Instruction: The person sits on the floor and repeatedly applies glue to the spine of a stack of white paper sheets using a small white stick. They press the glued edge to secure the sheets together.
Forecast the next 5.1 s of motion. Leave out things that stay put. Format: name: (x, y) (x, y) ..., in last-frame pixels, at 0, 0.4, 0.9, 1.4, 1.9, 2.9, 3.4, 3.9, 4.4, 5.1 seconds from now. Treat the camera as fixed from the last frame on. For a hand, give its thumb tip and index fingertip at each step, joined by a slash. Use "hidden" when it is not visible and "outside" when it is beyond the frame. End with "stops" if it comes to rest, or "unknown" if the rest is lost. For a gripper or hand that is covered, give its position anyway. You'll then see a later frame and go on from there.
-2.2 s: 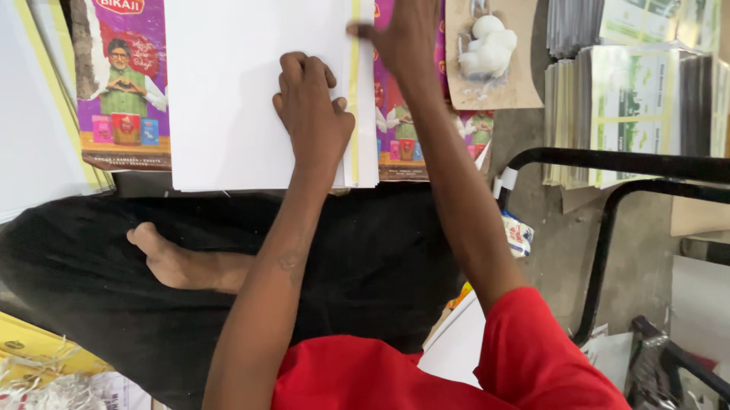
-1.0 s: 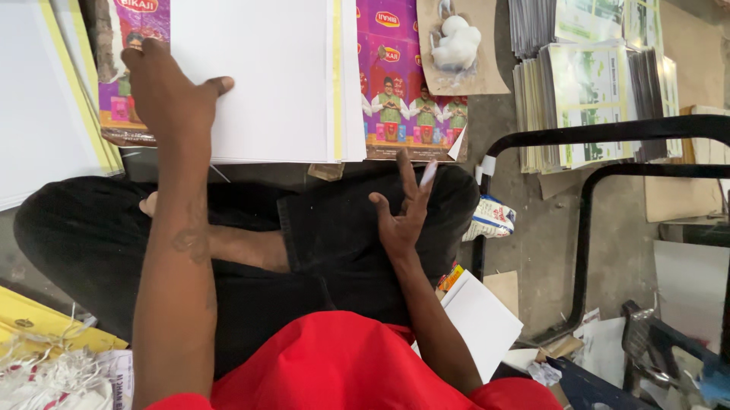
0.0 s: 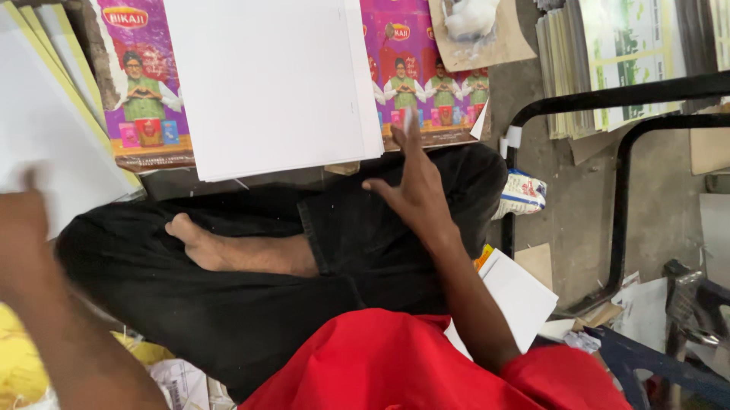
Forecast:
white paper sheet with yellow edge strip: (276, 77) (283, 83) (285, 77) (284, 54) (284, 54) (284, 54) (272, 54) (264, 49) (262, 53) (263, 71)
left hand: (130, 177)/(51, 138) (232, 180)/(197, 147) (227, 176)/(203, 156) (223, 195)/(161, 130) (217, 208)/(162, 173) (316, 112)/(311, 85) (303, 87)/(300, 63) (312, 61)/(312, 51) (307, 71)/(309, 48) (304, 73)/(307, 55)
right hand: (366, 184)/(420, 109) (363, 164)/(391, 89) (378, 145)/(382, 82) (450, 119)/(475, 73) unknown

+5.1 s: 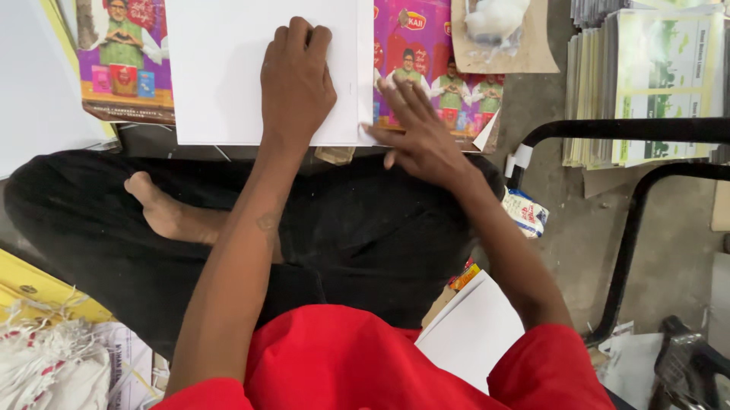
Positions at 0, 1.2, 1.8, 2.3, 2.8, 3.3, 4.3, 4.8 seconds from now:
white paper sheet with yellow edge strip: (271, 51) (259, 36) (261, 36) (262, 40) (262, 39) (266, 40) (225, 37) (16, 73)
left hand: (317, 61)/(322, 42) (350, 70)/(337, 74) (344, 71)/(325, 51) (337, 75)/(329, 49) (333, 78)/(330, 53) (338, 79)/(331, 59) (200, 38)/(120, 2) (44, 38)/outside
right hand: (381, 156)/(360, 127) (407, 146)/(431, 104) (362, 76)/outside outside outside (346, 148)/(416, 69) (370, 161)/(442, 125) (374, 167)/(442, 128)

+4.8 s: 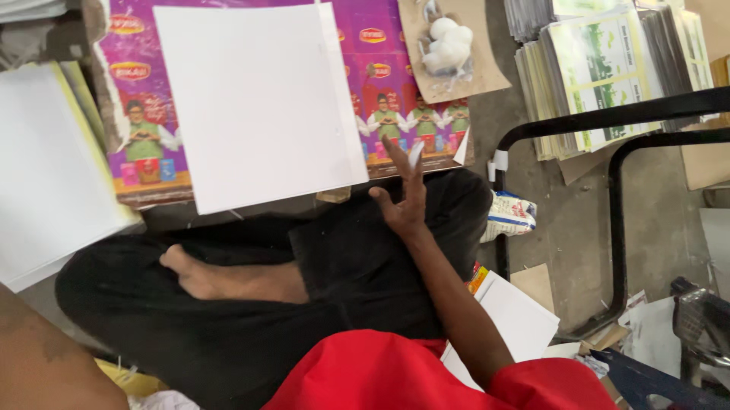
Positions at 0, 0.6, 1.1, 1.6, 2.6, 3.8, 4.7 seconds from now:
white paper sheet with yellow edge strip: (262, 105) (262, 105) (256, 85) (250, 92) (249, 107) stops
left hand: (75, 137)/(13, 124) (168, 120)/(137, 84) (305, 89)/(302, 79) (298, 95)/(300, 81) (348, 111)/(290, 86) (319, 111)/(296, 98) (317, 115)/(302, 99)
right hand: (370, 189)/(421, 144) (387, 169)/(399, 116) (346, 42)/(339, 3) (344, 50)/(326, 22) (367, 202)/(362, 166) (362, 135)/(399, 70) unknown

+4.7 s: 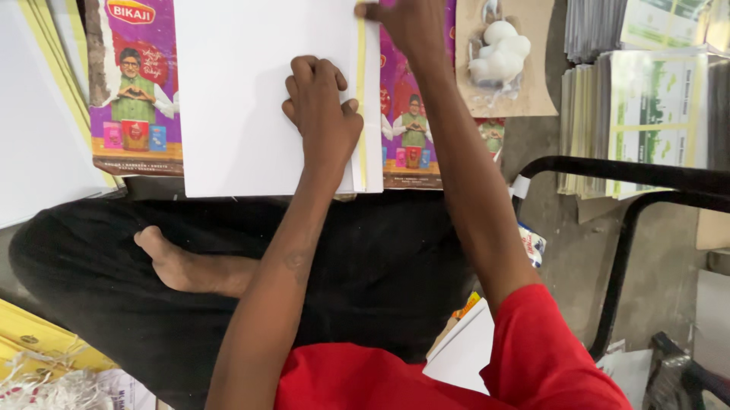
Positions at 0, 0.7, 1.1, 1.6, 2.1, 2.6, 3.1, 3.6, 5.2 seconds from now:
white paper sheet with yellow edge strip: (274, 85) (279, 78) (285, 90) outside (16, 106) stops
white paper sheet with yellow edge strip: hidden hidden hidden (300, 98) (300, 98) (282, 84) (276, 79) (275, 93) (268, 84)
left hand: (352, 112)/(342, 93) (346, 112)/(343, 97) (249, 110)/(163, 72) outside (207, 97)/(164, 50) (341, 96)/(345, 80) (326, 99)/(338, 71) (331, 95)/(335, 78) (349, 108)/(327, 86)

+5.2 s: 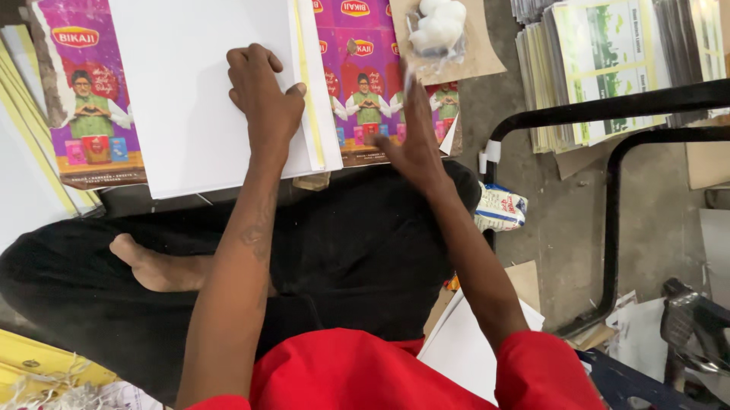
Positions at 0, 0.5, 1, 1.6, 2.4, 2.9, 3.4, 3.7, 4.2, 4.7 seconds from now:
white paper sheet with yellow edge strip: (222, 82) (223, 88) (224, 84) (241, 82) (213, 89) (129, 116) (15, 154) stops
left hand: (304, 90)/(276, 71) (301, 96)/(281, 73) (298, 94)/(284, 73) (314, 94)/(302, 75) (165, 115)/(114, 95) unknown
right hand: (368, 138)/(414, 73) (301, 55)/outside (296, 18)/outside (335, 175)/(379, 90) (354, 199)/(403, 163) (392, 180)/(439, 145) (482, 80)/(481, 35) (476, 60)/(465, 39) (458, 118)/(471, 83) (350, 32)/outside

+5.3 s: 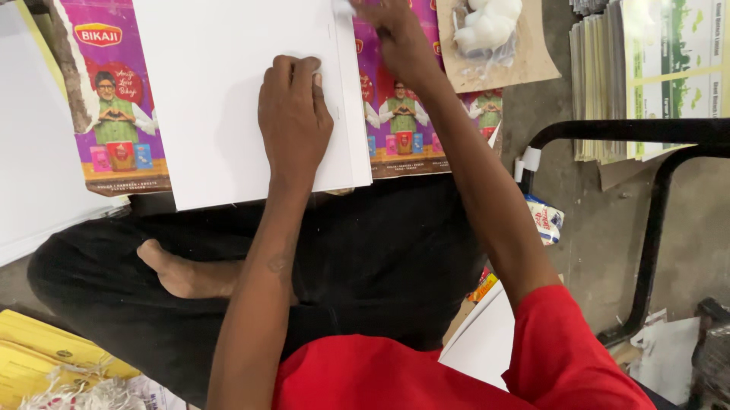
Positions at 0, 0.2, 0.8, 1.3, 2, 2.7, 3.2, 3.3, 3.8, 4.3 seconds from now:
white paper sheet with yellow edge strip: (253, 91) (254, 98) (254, 88) (257, 97) (254, 104) (252, 106) (252, 101) (249, 101) (251, 99) (249, 91)
left hand: (313, 77)/(315, 65) (312, 79)/(312, 67) (358, 97)/(310, 77) (354, 102)/(308, 73) (339, 93)/(320, 93) (334, 94)/(305, 78) (331, 104)/(311, 78) (331, 103)/(312, 78) (328, 101)/(314, 79) (321, 104)/(308, 84)
right hand: (386, 33)/(362, 12) (390, 85)/(344, 75) (402, 197)/(377, 184) (408, 189)/(410, 165) (406, 176)/(422, 136) (356, 111)/(414, 34) unknown

